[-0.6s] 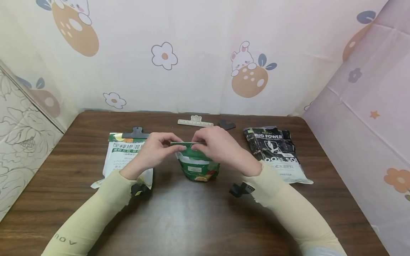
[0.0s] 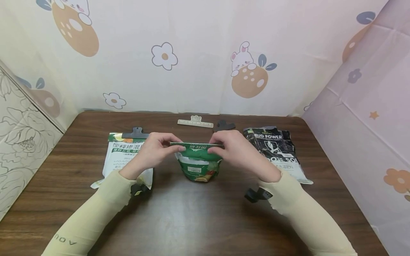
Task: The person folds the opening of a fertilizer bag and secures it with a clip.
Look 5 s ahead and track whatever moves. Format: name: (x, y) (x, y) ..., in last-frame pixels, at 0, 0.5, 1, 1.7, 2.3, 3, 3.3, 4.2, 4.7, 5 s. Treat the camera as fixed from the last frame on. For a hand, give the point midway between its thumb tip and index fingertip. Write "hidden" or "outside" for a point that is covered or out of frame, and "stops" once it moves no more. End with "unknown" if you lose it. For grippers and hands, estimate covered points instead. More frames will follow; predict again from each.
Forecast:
left hand: (189, 148) (189, 148) (189, 149) (188, 151) (188, 150) (189, 150) (189, 150) (190, 152) (192, 156) (192, 156)
right hand: (215, 151) (224, 153) (224, 153) (223, 139) (211, 120) (204, 119) stops

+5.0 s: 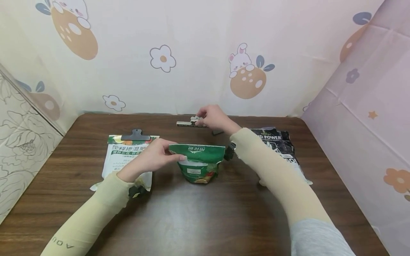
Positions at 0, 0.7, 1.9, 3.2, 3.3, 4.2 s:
long white clip: (195, 123) (199, 126) (196, 142) (196, 145) stops
left hand: (191, 157) (191, 156) (192, 155) (192, 156) (191, 156) (185, 164)
right hand: (202, 121) (207, 123) (206, 138) (204, 143) (204, 143) (224, 158)

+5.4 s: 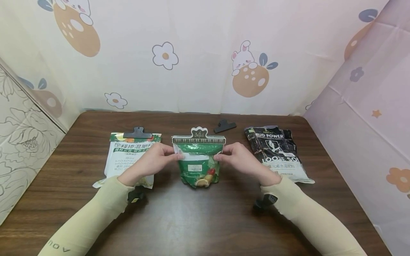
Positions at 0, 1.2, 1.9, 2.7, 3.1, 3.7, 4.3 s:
long white clip: (199, 138) (197, 141) (194, 145) stops
left hand: (188, 160) (186, 160) (185, 161) (182, 156) (187, 150) (207, 145) (234, 141)
right hand: (220, 159) (219, 162) (217, 165) (223, 160) (238, 149) (266, 137) (283, 131)

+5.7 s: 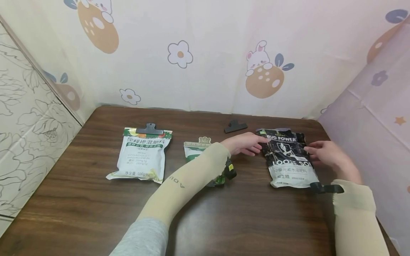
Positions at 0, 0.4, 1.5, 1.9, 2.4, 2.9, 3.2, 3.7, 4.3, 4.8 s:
black and white fertilizer bag: (288, 157) (288, 157) (289, 154) (284, 150) (280, 148) (278, 149) (276, 149) (277, 150) (275, 151) (275, 152)
left hand: (274, 141) (274, 138) (271, 136) (268, 132) (263, 132) (271, 123) (286, 120) (305, 122) (298, 124) (302, 124)
right hand: (316, 147) (318, 146) (321, 143) (320, 145) (320, 147) (318, 149) (317, 149) (317, 145) (305, 132) (300, 129)

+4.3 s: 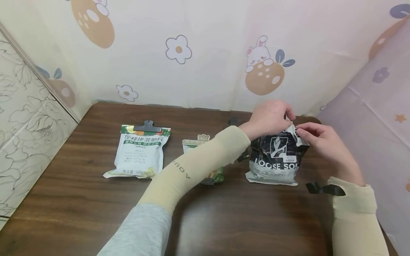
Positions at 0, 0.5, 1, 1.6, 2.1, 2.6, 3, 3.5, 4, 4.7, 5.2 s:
left hand: (299, 122) (302, 122) (302, 121) (301, 121) (301, 122) (288, 116) (265, 107) (248, 113) (241, 119) stops
right hand: (305, 130) (300, 127) (307, 137) (311, 144) stops

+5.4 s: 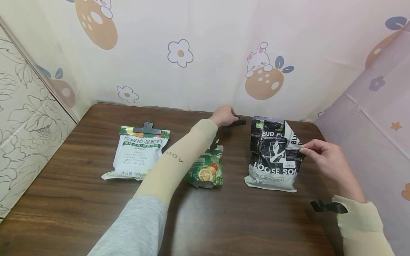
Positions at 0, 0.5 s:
black clip: (236, 122) (249, 108)
left hand: (243, 117) (253, 103)

